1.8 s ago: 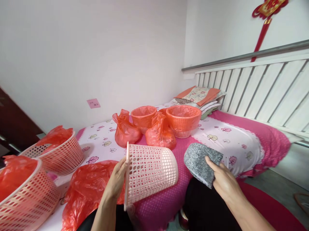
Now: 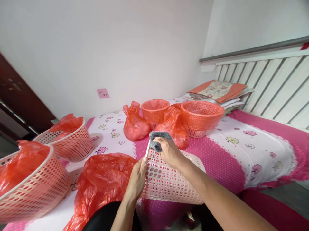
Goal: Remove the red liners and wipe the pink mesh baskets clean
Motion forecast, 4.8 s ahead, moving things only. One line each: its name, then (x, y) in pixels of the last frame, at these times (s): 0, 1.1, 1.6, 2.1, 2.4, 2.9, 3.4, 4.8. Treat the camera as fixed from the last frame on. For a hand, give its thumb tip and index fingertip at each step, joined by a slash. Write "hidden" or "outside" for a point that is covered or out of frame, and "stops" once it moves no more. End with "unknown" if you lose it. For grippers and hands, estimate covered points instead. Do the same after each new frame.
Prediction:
pale pink mesh wastebasket: (171, 178) (176, 174) (174, 171) (175, 170) (175, 170) (175, 169) (174, 170) (175, 172)
gray cleaning cloth: (160, 141) (162, 164) (178, 149) (202, 168) (183, 184) (162, 171) (200, 166) (159, 145)
left hand: (148, 156)/(148, 169) (149, 154)/(153, 159) (152, 152)/(153, 164) (151, 150)/(156, 162) (151, 150)/(157, 157) (150, 150)/(157, 159) (151, 150)/(158, 156) (152, 152)/(156, 163)
right hand: (161, 150)/(151, 142) (157, 176)/(147, 163) (180, 160)/(170, 147) (203, 183)/(197, 167) (188, 203)/(172, 182) (157, 185)/(148, 171) (200, 178)/(195, 160) (157, 155)/(151, 145)

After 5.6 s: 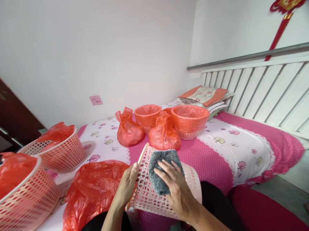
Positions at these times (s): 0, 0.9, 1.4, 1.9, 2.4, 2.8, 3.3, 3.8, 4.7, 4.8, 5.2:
pale pink mesh wastebasket: (167, 183) (167, 185) (165, 179) (164, 175) (167, 177) (168, 176) (169, 177) (171, 177) (167, 183) (167, 181) (168, 176)
gray cleaning cloth: (166, 170) (154, 147) (150, 155) (175, 157) (192, 165) (185, 156) (155, 173) (156, 165) (150, 155) (150, 154) (180, 154)
left hand: (139, 163)/(140, 176) (140, 166)/(140, 182) (141, 162)/(146, 165) (143, 161)/(148, 163) (157, 178)/(156, 177) (160, 184)/(160, 176) (157, 187)/(155, 187) (159, 184)/(152, 187) (151, 180)/(150, 173) (151, 180)/(150, 174) (157, 181)/(158, 173)
right hand: (168, 190)/(153, 170) (147, 150)/(146, 150) (142, 168)/(135, 152) (179, 172)/(169, 157) (189, 172)/(189, 159) (179, 162)/(177, 152) (152, 189)/(142, 168) (152, 179)/(144, 163) (142, 166)/(138, 154) (143, 167)/(138, 153) (180, 166)/(173, 152)

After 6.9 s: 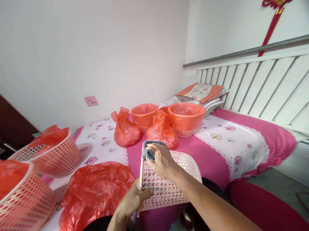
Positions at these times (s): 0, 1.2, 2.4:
pale pink mesh wastebasket: (169, 179) (171, 183) (169, 187)
gray cleaning cloth: (154, 150) (190, 160) (155, 149)
left hand: (157, 190)/(156, 184) (153, 188)/(156, 183) (152, 184)/(154, 181)
right hand: (145, 159)/(143, 153) (188, 158)/(184, 160) (147, 153)/(148, 153)

